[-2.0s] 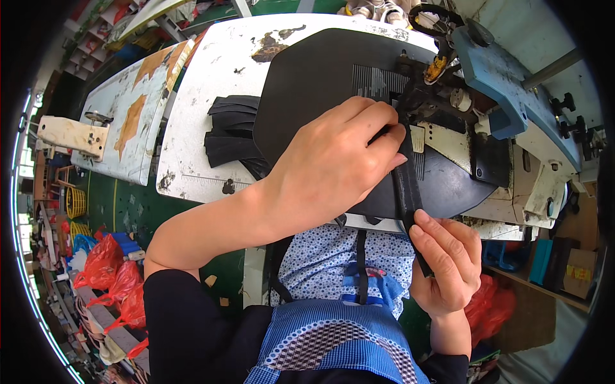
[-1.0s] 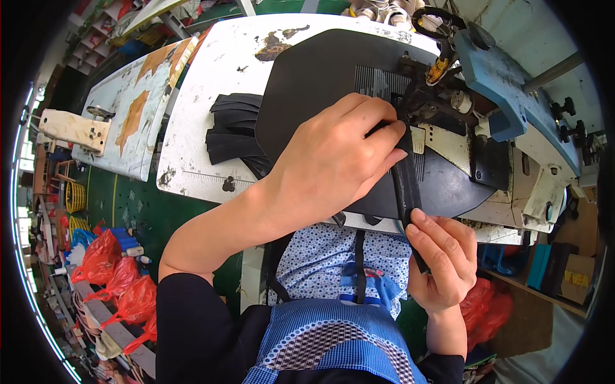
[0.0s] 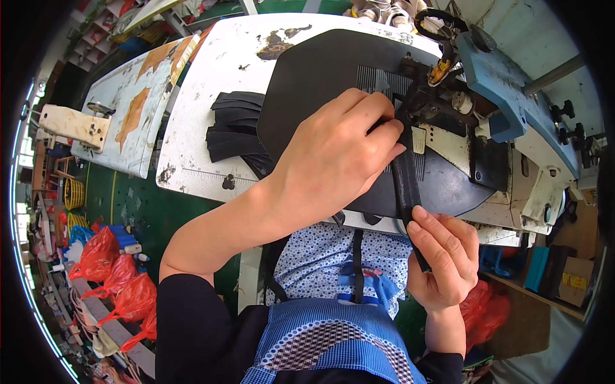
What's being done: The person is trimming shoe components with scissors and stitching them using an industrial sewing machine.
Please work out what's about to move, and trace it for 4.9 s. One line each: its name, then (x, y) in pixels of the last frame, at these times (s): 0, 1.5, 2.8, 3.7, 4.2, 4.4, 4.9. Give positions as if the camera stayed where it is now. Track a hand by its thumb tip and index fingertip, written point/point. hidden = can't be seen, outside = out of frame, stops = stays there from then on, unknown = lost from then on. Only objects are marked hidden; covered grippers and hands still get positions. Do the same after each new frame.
black leather strip: (406, 177) (408, 175) (404, 160) (399, 121) (390, 86) (391, 70) (357, 6)
left hand: (387, 148)/(394, 129) (390, 148)/(390, 130) (382, 131)/(383, 109) (384, 134)/(382, 90) (378, 98)/(375, 56) (387, 82)/(371, 49) (365, 23)/(367, 4)
right hand: (414, 240)/(413, 223) (420, 241)/(417, 222) (418, 235)/(409, 206) (401, 198)/(403, 174) (383, 181)/(399, 146) (382, 179)/(401, 140) (388, 177)/(400, 143)

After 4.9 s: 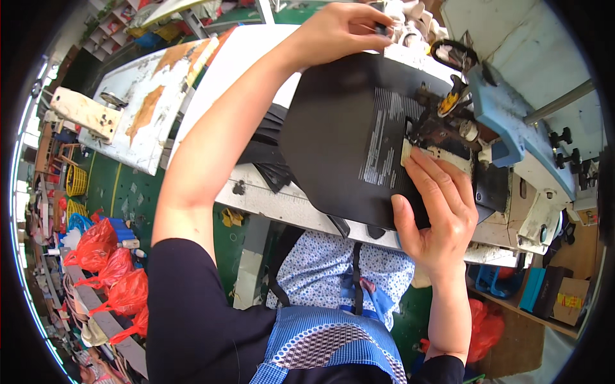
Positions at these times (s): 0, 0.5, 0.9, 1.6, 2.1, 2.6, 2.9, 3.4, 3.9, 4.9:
black leather strip: (381, 31) (370, 228) (362, 231) (345, 247) (359, 256) (371, 264) (356, 261) (351, 257) (343, 258) (331, 253)
left hand: (388, 49)/(390, 30) (363, 256)/(374, 200) (369, 243)/(376, 212) (357, 254)/(361, 244) (365, 259)/(373, 255) (368, 267)/(374, 258) (371, 270)/(373, 263) (366, 262)/(369, 251) (355, 263)/(361, 253) (322, 227)/(330, 222)
right hand: (399, 195)/(413, 164) (410, 209)/(412, 185) (390, 232)/(391, 212) (383, 274)/(375, 267) (382, 265)/(381, 260) (393, 256)/(385, 259) (379, 264)/(387, 262) (389, 252)/(376, 250) (377, 260)/(371, 251) (337, 261)/(335, 258)

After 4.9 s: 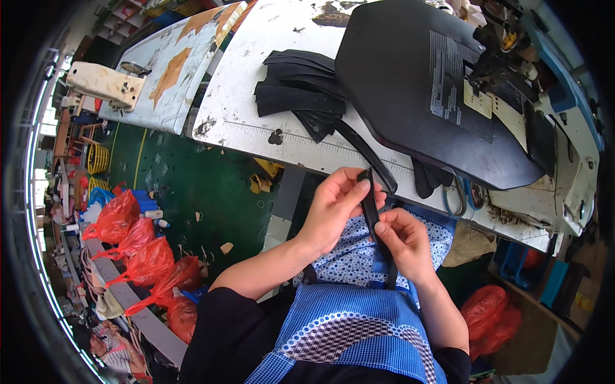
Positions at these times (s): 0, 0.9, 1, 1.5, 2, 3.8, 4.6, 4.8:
black leather strip: (372, 213) (385, 154) (389, 156) hidden hidden hidden hidden hidden
black leather strip: hidden (427, 177) (430, 177) (485, 158) (490, 157) (468, 116) (466, 85) (466, 74)
left hand: (364, 182)/(372, 178) (374, 166)/(379, 151) (369, 165)/(373, 151) (450, 207)/(457, 122) (460, 182)/(460, 109) (450, 135)/(460, 88) (447, 105)/(455, 72) (447, 94)/(453, 67)
right hand: (377, 224)/(375, 221) (423, 161)/(432, 150) (422, 171)/(432, 156) (477, 176)/(490, 136) (478, 180)/(491, 144) (447, 191)/(466, 153) (432, 174)/(462, 132) (427, 166)/(460, 122)

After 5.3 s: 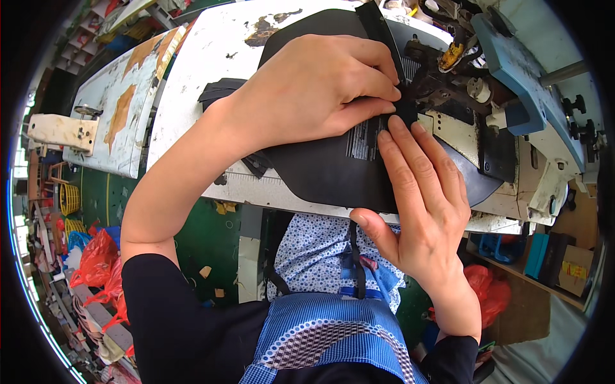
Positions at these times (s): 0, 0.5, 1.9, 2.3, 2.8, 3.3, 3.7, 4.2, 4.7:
black leather strip: (396, 65) (383, 45) (346, 68) (343, 76) (369, 72) (381, 156) (410, 150) (415, 162) (411, 162)
left hand: (379, 105)/(389, 96) (377, 98)/(389, 92) (376, 99)/(389, 92) (379, 97)/(385, 87) (365, 79)/(367, 67) (354, 141)/(374, 121) (377, 137)/(388, 112) (390, 147)/(404, 125) (387, 147)/(398, 126)
right hand: (349, 209)/(392, 135) (339, 207)/(392, 130) (343, 193)/(401, 125) (344, 194)/(398, 128) (352, 186)/(397, 128) (357, 221)/(390, 150) (433, 212)/(432, 182) (421, 229)/(421, 211) (410, 240)/(408, 218)

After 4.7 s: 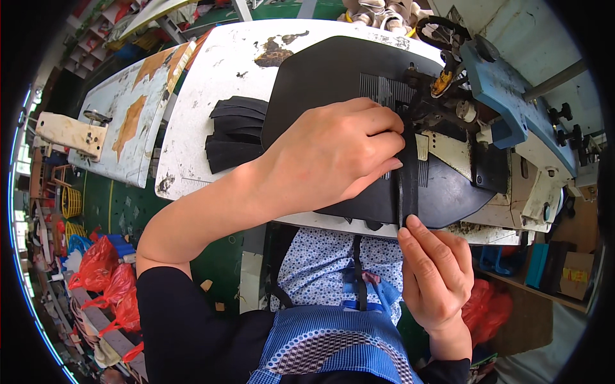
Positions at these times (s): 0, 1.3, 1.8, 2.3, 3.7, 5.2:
black leather strip: (408, 178) (410, 181) (408, 180) (408, 180) (406, 165) (398, 114)
left hand: (386, 164)/(396, 145) (388, 155)/(401, 135) (385, 152)/(396, 135) (388, 148)/(393, 133) (385, 145)/(385, 123) (389, 134)/(384, 92)
right hand: (409, 249)/(406, 228) (415, 241)/(414, 226) (414, 245)/(413, 226) (415, 239)/(413, 225) (413, 230)/(411, 204) (393, 193)/(409, 165)

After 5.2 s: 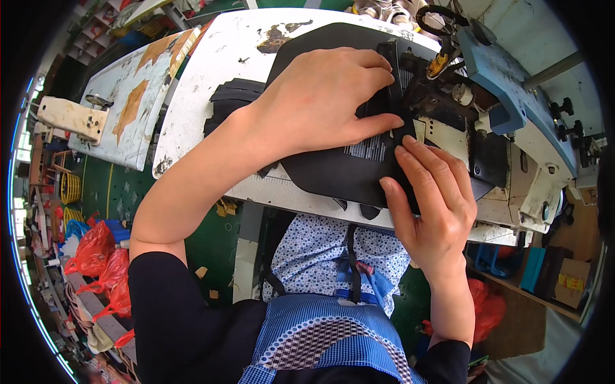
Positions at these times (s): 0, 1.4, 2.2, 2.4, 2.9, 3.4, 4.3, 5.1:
black leather strip: (396, 101) (337, 6) (324, 257) (316, 267) (289, 258) (296, 263) (328, 242) (345, 241)
left hand: (386, 120)/(384, 79) (339, 21)/(347, 4) (333, 263)/(345, 200) (339, 250)/(341, 237) (299, 224)/(303, 242) (312, 230)/(306, 249) (337, 246)/(335, 236) (333, 253)/(345, 246)
right hand: (389, 180)/(406, 151) (387, 172)/(401, 140) (365, 227)/(361, 209) (362, 236)/(355, 229) (387, 259)/(388, 265) (333, 237)/(333, 226) (350, 241)/(346, 236) (351, 247)/(350, 246)

